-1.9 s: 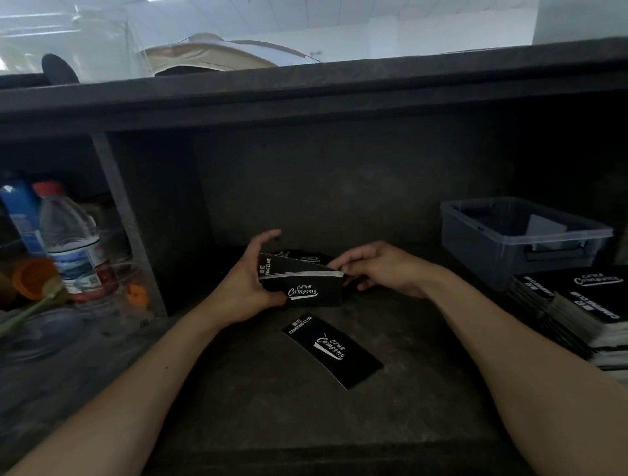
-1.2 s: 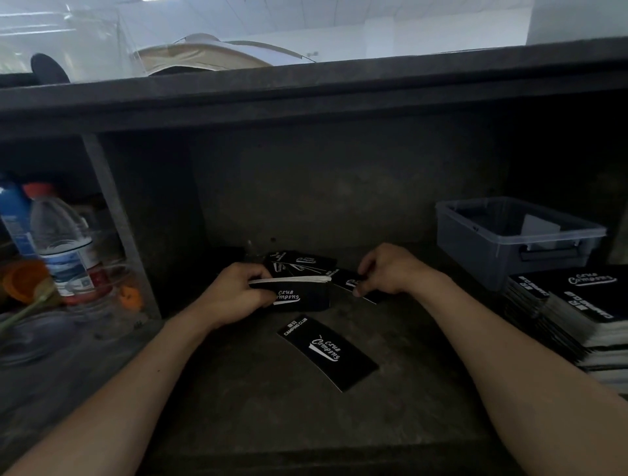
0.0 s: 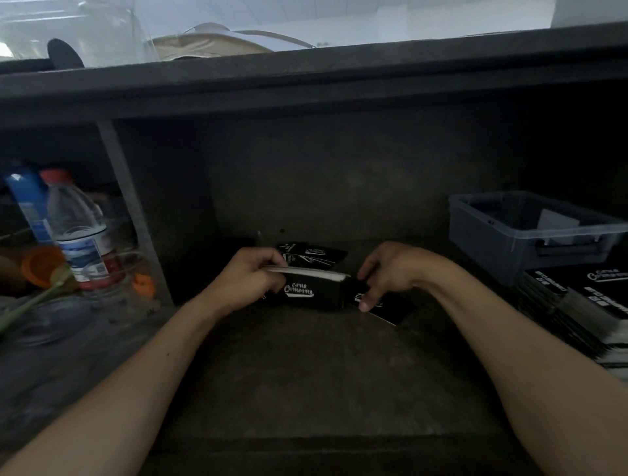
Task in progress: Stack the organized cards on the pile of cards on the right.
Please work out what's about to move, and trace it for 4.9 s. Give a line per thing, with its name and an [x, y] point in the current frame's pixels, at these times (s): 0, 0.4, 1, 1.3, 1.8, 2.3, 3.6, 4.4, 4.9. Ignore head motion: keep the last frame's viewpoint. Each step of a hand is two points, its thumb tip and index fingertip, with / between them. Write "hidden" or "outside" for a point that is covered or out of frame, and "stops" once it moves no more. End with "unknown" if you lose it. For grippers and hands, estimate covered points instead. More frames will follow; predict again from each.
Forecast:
stack of black printed cards: [306, 289] [310, 282] [291, 293] [321, 306] [326, 304] [327, 301] [324, 301] [323, 301] [323, 294]
loose black cards: [312, 256] [312, 256] [289, 255] [355, 281] [345, 275] [345, 275] [345, 275] [356, 267] [352, 273]
black printed card: hidden hidden hidden hidden [369, 276] [349, 259] hidden hidden hidden
left hand: [278, 285]/[288, 276] [288, 286]/[293, 266] [269, 291]/[263, 283] [297, 304]/[296, 293] [305, 306]/[307, 295] [312, 306]/[301, 291] [311, 305]/[312, 292] [308, 309]/[305, 291] [308, 305]/[304, 269]
right hand: [362, 311]/[356, 282] [336, 249]/[328, 238] [292, 275]/[285, 266] [371, 278]/[361, 257] [372, 284]/[380, 272] [368, 255]/[368, 241] [376, 296]/[385, 274] [374, 285]/[369, 255] [348, 264]/[335, 267]

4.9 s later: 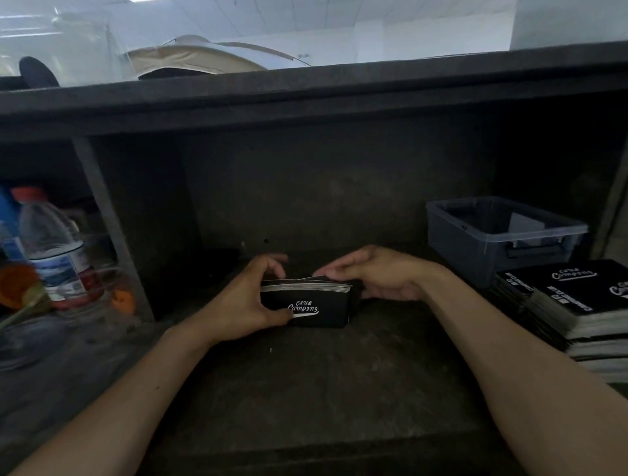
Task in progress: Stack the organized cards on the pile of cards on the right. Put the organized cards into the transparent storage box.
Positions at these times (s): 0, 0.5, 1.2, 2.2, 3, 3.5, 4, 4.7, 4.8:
stack of black printed cards: [306, 303] [305, 304] [315, 305] [384, 272] [584, 262] [591, 268] stops
transparent storage box: [503, 238] [503, 238] [503, 238] [503, 238] [503, 238] [505, 223] [401, 262] [409, 332] [412, 326]
left hand: [292, 315]/[286, 279] [296, 316]/[309, 277] [303, 316]/[296, 249] [350, 270]/[349, 250] [535, 265]/[509, 255] [479, 233]/[487, 227] [406, 260]/[413, 260] [437, 295]/[422, 268] [522, 293]/[500, 265]
right hand: [329, 272]/[317, 276] [363, 296]/[355, 275] [332, 276]/[315, 282] [417, 264]/[396, 234] [596, 250]/[604, 243] [585, 223]/[578, 225] [463, 238]/[460, 246] [484, 236]/[479, 211] [548, 231]/[543, 216]

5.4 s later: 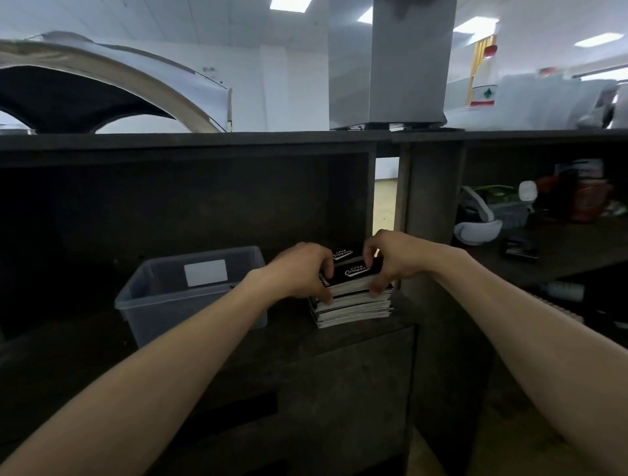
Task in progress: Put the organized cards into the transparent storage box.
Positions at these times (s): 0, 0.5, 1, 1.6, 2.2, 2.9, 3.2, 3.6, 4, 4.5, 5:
stack of black printed cards: [353, 275] [355, 279] [354, 259] [194, 272] [195, 298] [194, 291] stops
stack of black printed cards: [353, 309] [353, 309] [353, 309] [353, 309] [353, 309] [353, 309] [352, 301] [354, 301] [353, 312] [336, 275] [201, 280]
left hand: [332, 300]/[331, 276] [331, 303]/[333, 277] [340, 289]/[328, 265] [173, 293]/[169, 276] [181, 291]/[174, 293] [284, 267]/[277, 259] [336, 304]/[324, 284] [331, 322]/[328, 299] [341, 336]/[327, 309] [312, 303]/[300, 275] [169, 301]/[164, 280]
right hand: [372, 295]/[369, 266] [375, 304]/[377, 271] [379, 279]/[379, 246] [211, 289]/[216, 267] [225, 309]/[226, 278] [299, 257]/[309, 252] [362, 301]/[368, 281] [375, 320]/[377, 290] [381, 336]/[380, 300] [365, 295]/[366, 260] [223, 286]/[224, 270]

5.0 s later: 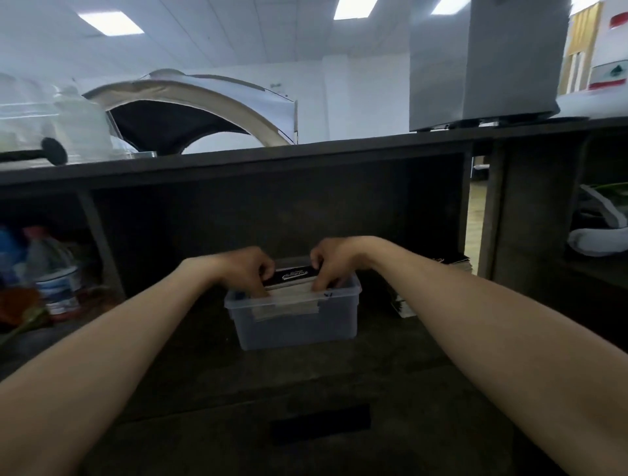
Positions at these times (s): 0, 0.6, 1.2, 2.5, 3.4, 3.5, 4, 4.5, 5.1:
stack of black printed cards: [453, 263] [453, 263] [453, 263] [391, 224] [276, 279] [279, 278] [317, 278] stops
stack of black printed cards: [291, 285] [287, 323] stops
stack of black printed cards: [404, 305] [404, 305] [404, 305] [404, 305] [404, 305] [404, 305] [434, 296] [439, 298] [407, 248]
left hand: [266, 303]/[262, 284] [276, 316]/[269, 303] [303, 281]/[293, 280] [365, 248]/[365, 225] [264, 296]/[265, 278] [262, 297]/[266, 279] [406, 287]/[394, 275] [421, 318]/[412, 295] [379, 269]/[375, 247]
right hand: [316, 293]/[315, 276] [301, 302]/[316, 297] [315, 247]/[326, 244] [411, 245]/[402, 217] [303, 286]/[297, 266] [304, 287]/[298, 267] [437, 302]/[427, 279] [461, 317]/[451, 289] [429, 270]/[422, 240]

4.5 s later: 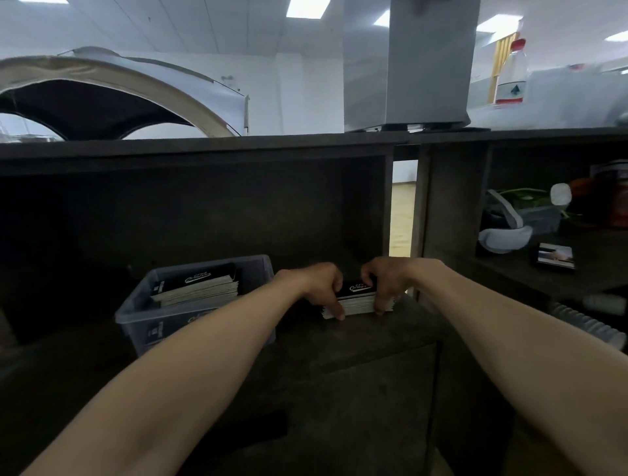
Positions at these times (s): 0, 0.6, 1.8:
stack of black printed cards: [357, 297] [318, 249] [187, 304]
left hand: [343, 317]/[335, 295] [297, 270]/[293, 248] [186, 277]/[191, 264]
right hand: [379, 315]/[371, 288] [344, 270]/[339, 240] [214, 279]/[218, 291]

